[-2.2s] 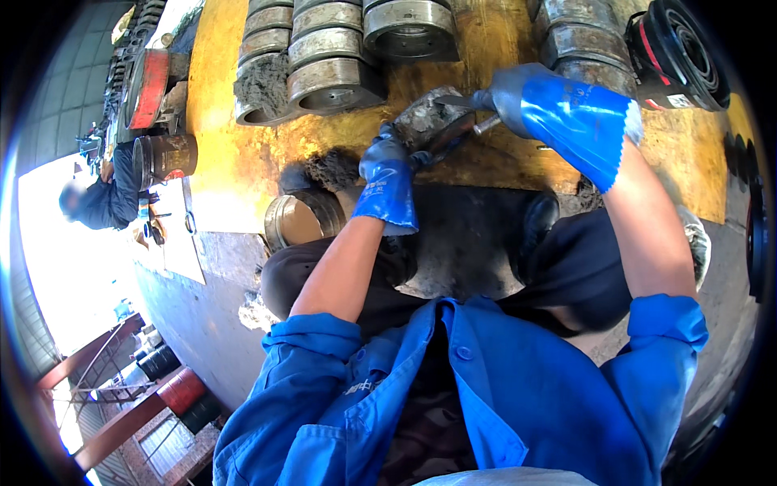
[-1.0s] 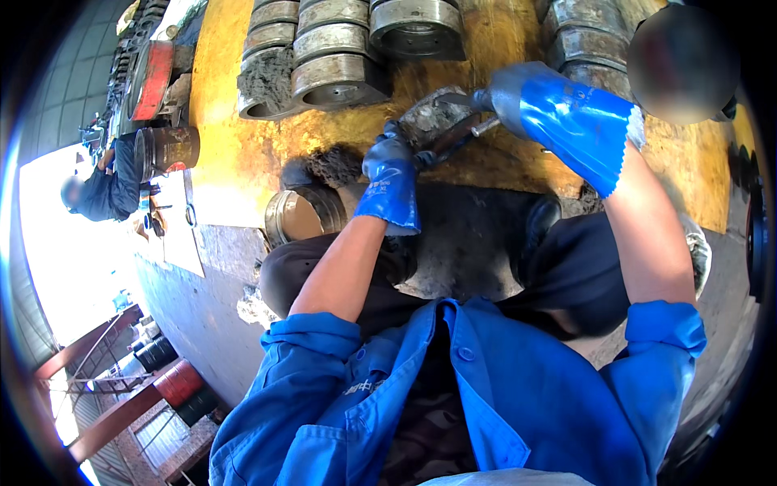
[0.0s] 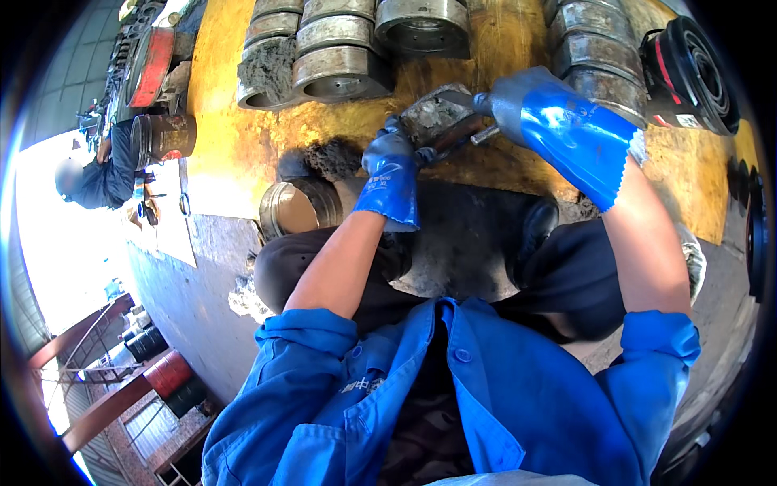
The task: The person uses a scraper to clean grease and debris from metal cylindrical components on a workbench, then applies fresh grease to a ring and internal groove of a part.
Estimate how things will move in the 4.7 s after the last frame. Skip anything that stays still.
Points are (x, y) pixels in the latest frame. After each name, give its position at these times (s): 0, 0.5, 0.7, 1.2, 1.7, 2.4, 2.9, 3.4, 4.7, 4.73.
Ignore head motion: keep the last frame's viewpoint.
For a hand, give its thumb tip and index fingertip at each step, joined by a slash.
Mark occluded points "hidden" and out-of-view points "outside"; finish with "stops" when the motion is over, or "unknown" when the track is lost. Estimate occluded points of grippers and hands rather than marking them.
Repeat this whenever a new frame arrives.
flat metal scraper with T-handle: (476, 103) (471, 112) (472, 112) (468, 113) (471, 111) (466, 122) (486, 111) (498, 108) (453, 12) (473, 13)
right hand: (510, 112)/(478, 109) (508, 128)/(502, 123) (507, 127)/(505, 122) (498, 125)/(497, 119) (502, 122)/(495, 119) (499, 133)/(486, 129) (530, 112)/(498, 104) (544, 113)/(517, 105) (491, 40)/(483, 22) (498, 35)/(490, 18)

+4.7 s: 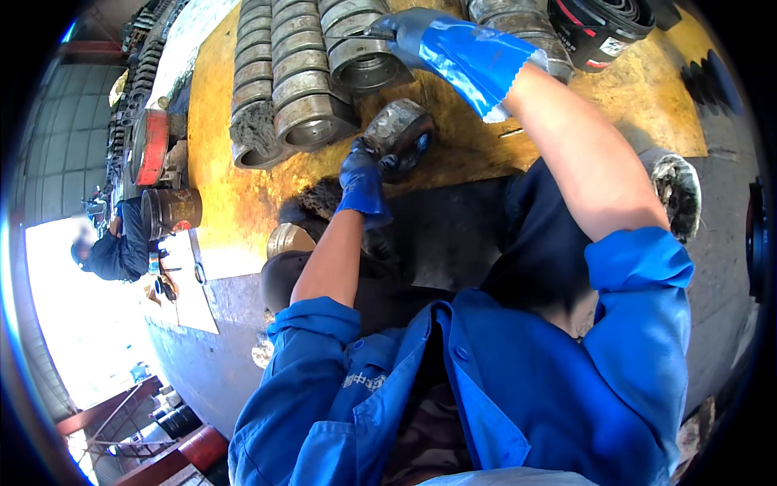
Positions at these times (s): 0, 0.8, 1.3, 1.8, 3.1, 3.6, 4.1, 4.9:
metal bearing housing: (399, 137) (393, 142) (393, 142) (393, 142) (393, 142) (389, 145) (416, 159) (422, 173)
flat metal scraper with T-handle: (368, 36) (447, 89) (436, 126) (426, 112) (417, 41) (417, 27) (423, 30) (475, 20)
left hand: (389, 160)/(363, 146) (277, 128)/(259, 119) (268, 114)/(260, 109) (257, 123)/(249, 110) (345, 140)/(348, 153) (389, 134)/(396, 137) (400, 176)/(408, 174) (396, 189)/(398, 187)
right hand: (388, 43)/(383, 35) (480, 89)/(471, 81) (468, 121)/(454, 115) (444, 93)/(446, 100) (425, 35)/(428, 39) (423, 36)/(429, 34) (435, 35)/(429, 37) (467, 21)/(472, 26)

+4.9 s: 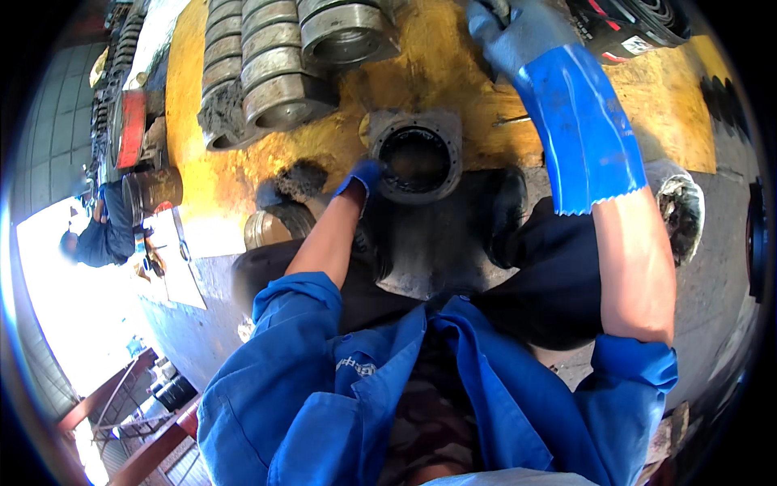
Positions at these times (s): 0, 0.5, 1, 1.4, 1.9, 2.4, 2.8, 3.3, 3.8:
metal bearing housing: (415, 156) (401, 146) stops
flat metal scraper with T-handle: (495, 7) (491, 12) (472, 18) (457, 24) (438, 33) (406, 75) (452, 97) hidden hidden
left hand: (385, 172)/(388, 169) (371, 126)/(368, 115) (401, 140)/(408, 131) (416, 143)/(422, 139) (408, 143)/(415, 140) (329, 108)/(323, 88) (233, 131)/(240, 101) (212, 152)/(214, 119) (226, 152)/(226, 138)
right hand: (484, 8)/(491, 13) (482, 11)/(487, 20) (464, 15)/(474, 16) (470, 24)/(475, 27) (452, 34)/(465, 42) (432, 65)/(444, 68) (469, 91)/(471, 96) unknown

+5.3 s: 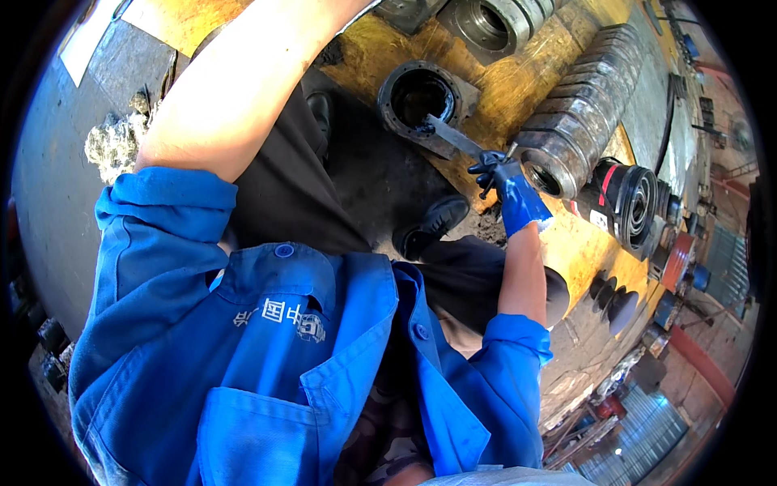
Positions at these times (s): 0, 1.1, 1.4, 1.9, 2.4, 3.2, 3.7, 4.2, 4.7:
flat metal scraper with T-handle: (465, 145) (557, 129) (637, 219) (542, 343) (495, 331) (534, 367) (556, 158) (456, 142) (455, 130)
left hand: outside outside outside outside outside (457, 3)/(497, 13) outside unknown
right hand: (487, 158)/(482, 160) (580, 170)/(567, 162) (635, 261)/(635, 250) (544, 349)/(539, 342) (486, 331)/(490, 330) (521, 370)/(525, 364) (566, 182)/(546, 175) (461, 158)/(451, 159) (463, 142)/(453, 143)

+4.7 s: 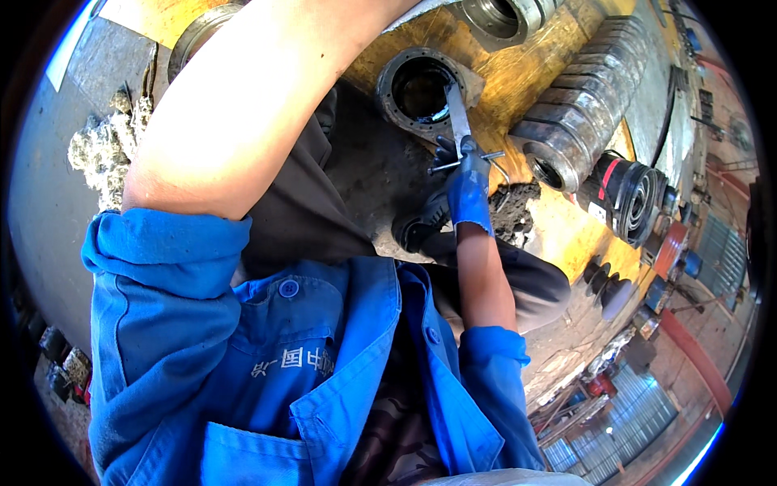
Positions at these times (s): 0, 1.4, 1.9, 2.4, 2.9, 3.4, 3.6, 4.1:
flat metal scraper with T-handle: (460, 124) (465, 85) (455, 68) (453, 62) (454, 58) (453, 41) (435, 37) (427, 41)
right hand: (468, 137)/(457, 137) (481, 86)/(473, 95) (470, 61)/(463, 72) (468, 51)/(466, 65) (474, 49)/(476, 64) (449, 51)/(445, 56) (429, 48)/(435, 52) (429, 60)/(434, 62)

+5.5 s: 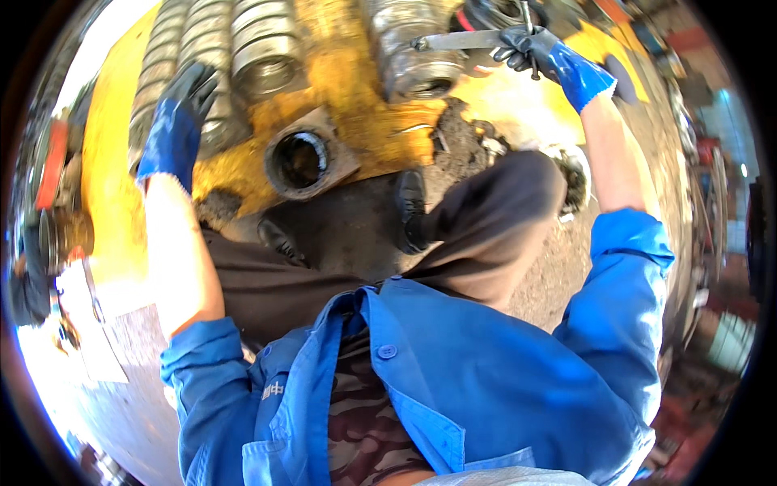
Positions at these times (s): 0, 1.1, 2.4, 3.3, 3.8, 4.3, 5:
flat metal scraper with T-handle: (474, 40) (556, 230) (319, 117) (328, 140) (322, 151) (315, 167) (321, 175)
left hand: (188, 75)/(201, 65) (206, 97)/(217, 95) (191, 128)/(195, 112) (181, 124)/(186, 103) (185, 116)/(188, 93) (190, 111)/(190, 85) (174, 105)/(181, 78)
right hand: (516, 31)/(504, 39) (557, 261)/(557, 245) (325, 106)/(331, 106) (334, 123)/(344, 129) (327, 134)/(338, 143) (319, 156)/(326, 165) (325, 170)/(325, 178)

